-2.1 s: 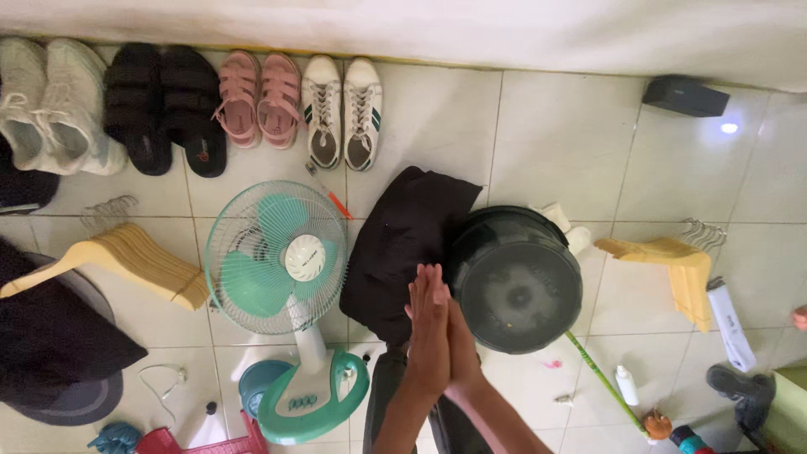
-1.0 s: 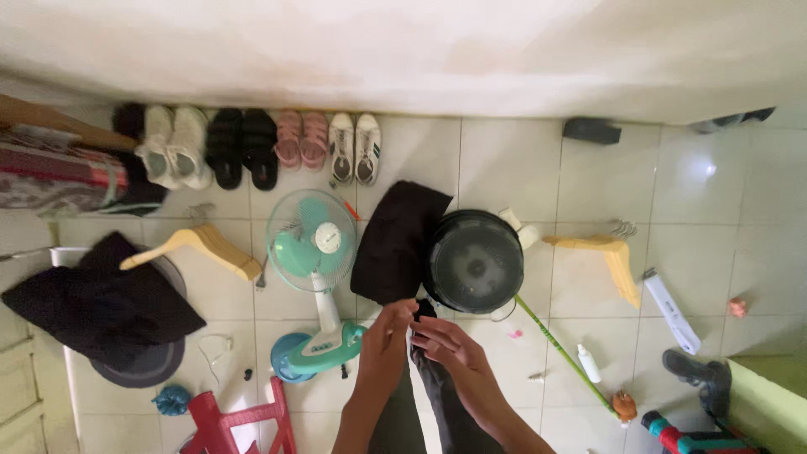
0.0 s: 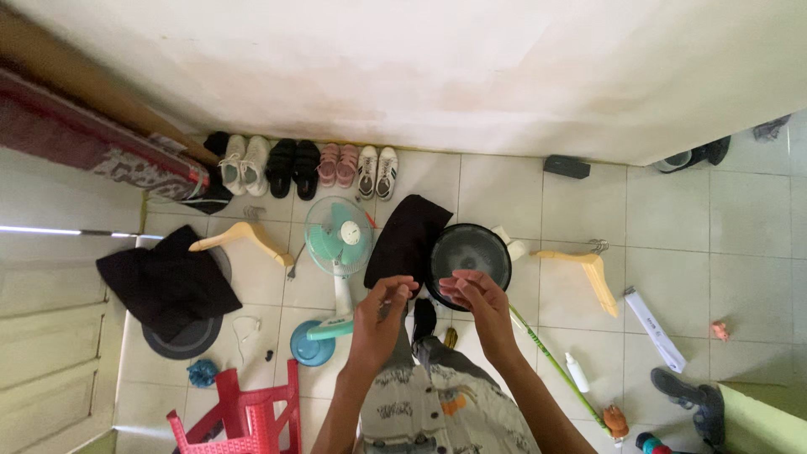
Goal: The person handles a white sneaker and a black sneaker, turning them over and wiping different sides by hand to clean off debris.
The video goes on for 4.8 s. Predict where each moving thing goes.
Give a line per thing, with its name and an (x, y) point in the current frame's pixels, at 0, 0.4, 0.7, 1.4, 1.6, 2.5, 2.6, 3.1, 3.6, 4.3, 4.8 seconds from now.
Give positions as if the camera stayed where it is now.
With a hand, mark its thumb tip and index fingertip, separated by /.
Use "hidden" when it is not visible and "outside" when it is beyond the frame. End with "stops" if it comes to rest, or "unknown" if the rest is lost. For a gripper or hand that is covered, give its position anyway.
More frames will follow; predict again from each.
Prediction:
left hand: (405, 288)/(409, 281) (371, 260)/(376, 252) (351, 248)/(358, 238) (311, 252)/(316, 239) (298, 261)/(302, 247) (247, 394)/(248, 377) (244, 422)/(246, 405) outside outside outside outside
right hand: (464, 283)/(454, 276) (442, 256)/(431, 249) (425, 229)/(414, 224) (373, 227)/(363, 221) (357, 231)/(348, 226) (283, 335)/(280, 331) (273, 362)/(271, 357) outside outside outside outside

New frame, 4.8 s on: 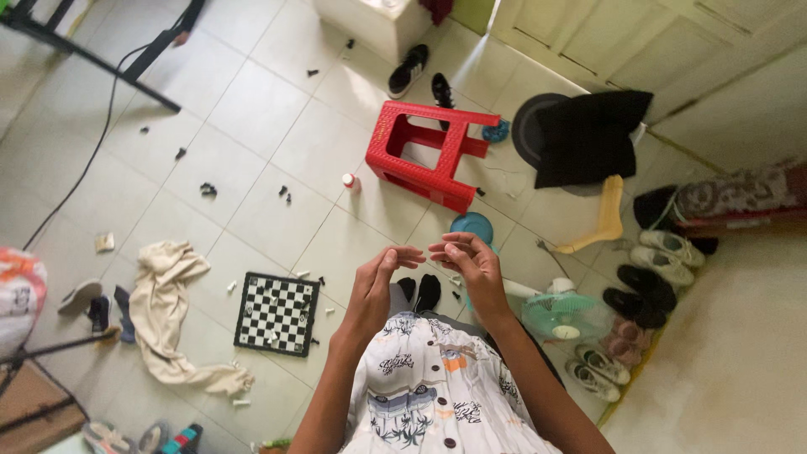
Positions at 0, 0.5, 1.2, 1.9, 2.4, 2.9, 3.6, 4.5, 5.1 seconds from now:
left hand: (391, 251)/(417, 255) (336, 224)/(365, 228) (279, 164)/(306, 155) (212, 105)/(229, 90) (151, 90)/(167, 76) (88, 64)/(103, 51) outside outside outside
right hand: (454, 246)/(443, 239) (398, 211)/(391, 207) (339, 146)/(336, 146) (257, 75)/(259, 80) (191, 46)/(195, 54) (120, 14)/(130, 23) outside outside outside

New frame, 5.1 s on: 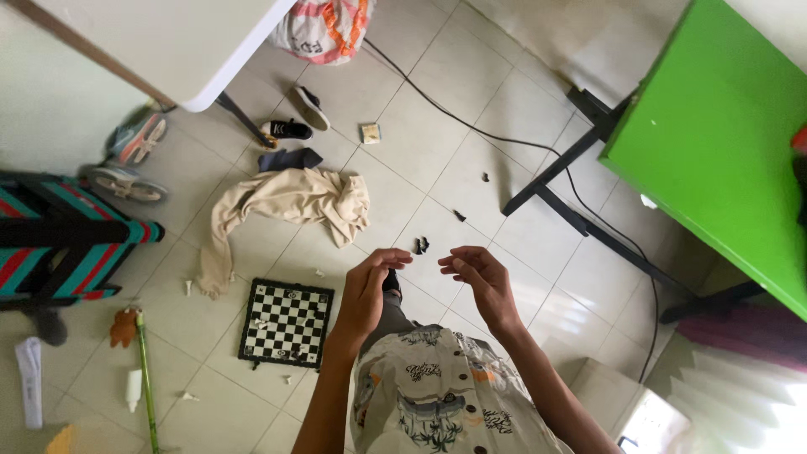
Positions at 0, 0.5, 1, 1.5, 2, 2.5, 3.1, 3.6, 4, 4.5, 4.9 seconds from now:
left hand: (381, 265)/(407, 257) (298, 214)/(324, 205) (245, 144)/(267, 129) (251, 75)/(270, 54) (247, 50)/(264, 25) (222, 67)/(237, 46) (212, 137)/(218, 112) (233, 172)/(234, 143) (307, 113)/(304, 91) (345, 32)/(340, 16) (354, 39)/(353, 31)
right hand: (459, 262)/(453, 254) (391, 209)/(389, 201) (341, 98)/(339, 94) (325, 26)/(322, 28) outside (284, 16)/(279, 19) (280, 78)/(273, 82) (289, 119)/(281, 122) (331, 58)/(328, 66) outside/(349, 10) (351, 7)/(351, 20)

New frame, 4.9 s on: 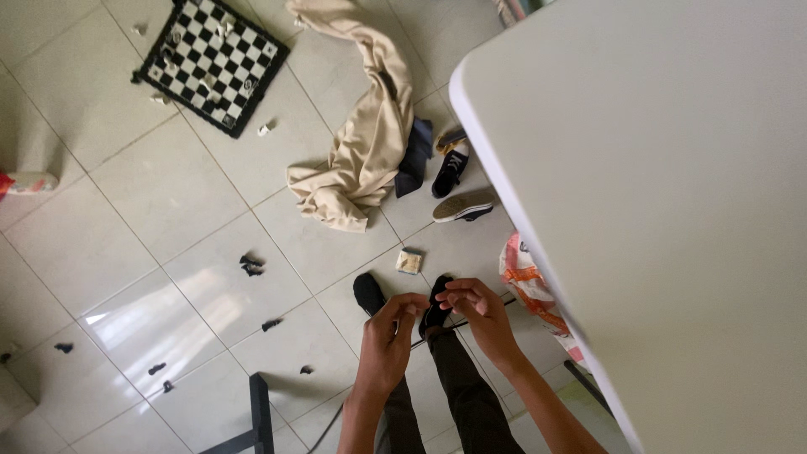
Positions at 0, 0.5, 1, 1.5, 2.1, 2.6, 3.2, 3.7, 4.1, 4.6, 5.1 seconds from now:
black sneaker with white toe cap: (465, 206) (465, 206) (465, 206) (465, 206) (465, 206) (465, 206) (458, 149) (452, 159) (450, 167) (456, 166) (471, 178)
left hand: (412, 307)/(423, 302) (411, 286)/(419, 280) (445, 250)/(449, 248) (466, 220)/(469, 219) (456, 197)/(457, 195) (465, 184)/(460, 178) (466, 184)/(460, 178) (455, 184)/(448, 179) (457, 198)/(444, 187) (453, 201)/(440, 190) (463, 212)/(457, 196)
right hand: (453, 298)/(446, 289) (449, 283)/(445, 275) (474, 247)/(472, 243) (491, 221)/(489, 218) (491, 189)/(491, 187) (491, 172)/(499, 169) (481, 177)/(480, 181) (463, 188)/(460, 189) (464, 185)/(464, 183) (463, 195)/(463, 187) (479, 205)/(477, 207)

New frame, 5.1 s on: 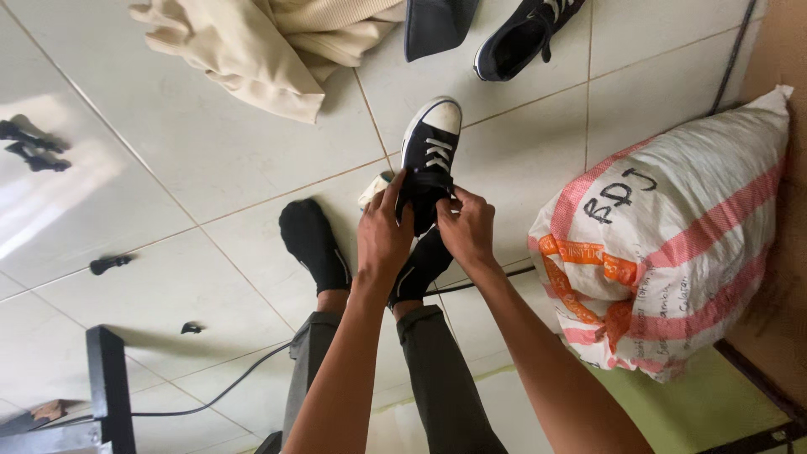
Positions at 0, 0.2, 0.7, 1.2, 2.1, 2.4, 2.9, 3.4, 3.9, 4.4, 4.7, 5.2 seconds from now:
black sneaker with white toe cap: (429, 161) (432, 195) (433, 291) (408, 429) hidden hidden hidden hidden hidden hidden hidden hidden
left hand: (406, 205)/(400, 168) (404, 236)/(401, 200) (400, 333)/(393, 295) outside/(352, 424) unknown
right hand: (441, 198)/(436, 199) (444, 231)/(441, 234) (441, 332)/(454, 319) outside unknown

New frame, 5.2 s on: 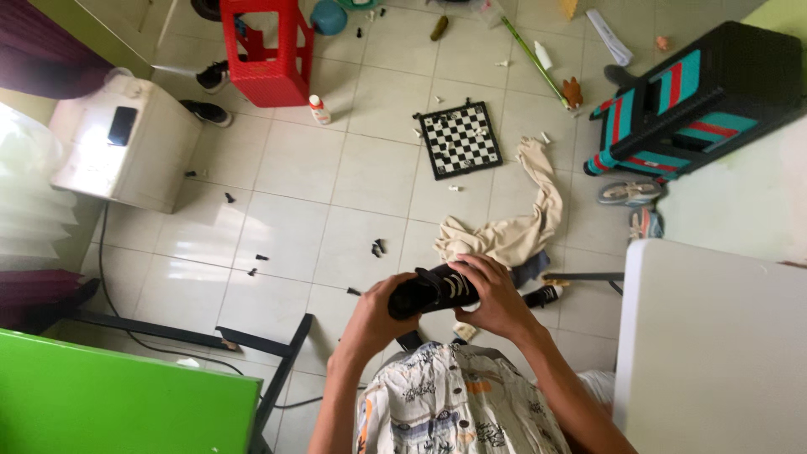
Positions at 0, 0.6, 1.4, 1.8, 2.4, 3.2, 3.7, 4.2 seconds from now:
black sneaker with white toe cap: (436, 289) (422, 265) (430, 199) (440, 158) (445, 115) (417, 44) (400, 3) outside
left hand: (416, 316)/(413, 275) (403, 290)/(397, 250) (417, 219)/(408, 182) (428, 173)/(419, 137) (433, 122)/(425, 91) (400, 46)/(396, 20) outside outside
right hand: (458, 316)/(451, 264) (445, 290)/(437, 241) (448, 227)/(443, 178) (455, 192)/(450, 144) (459, 150)/(455, 105) (434, 77)/(433, 37) (418, 40)/outside (406, 11)/outside

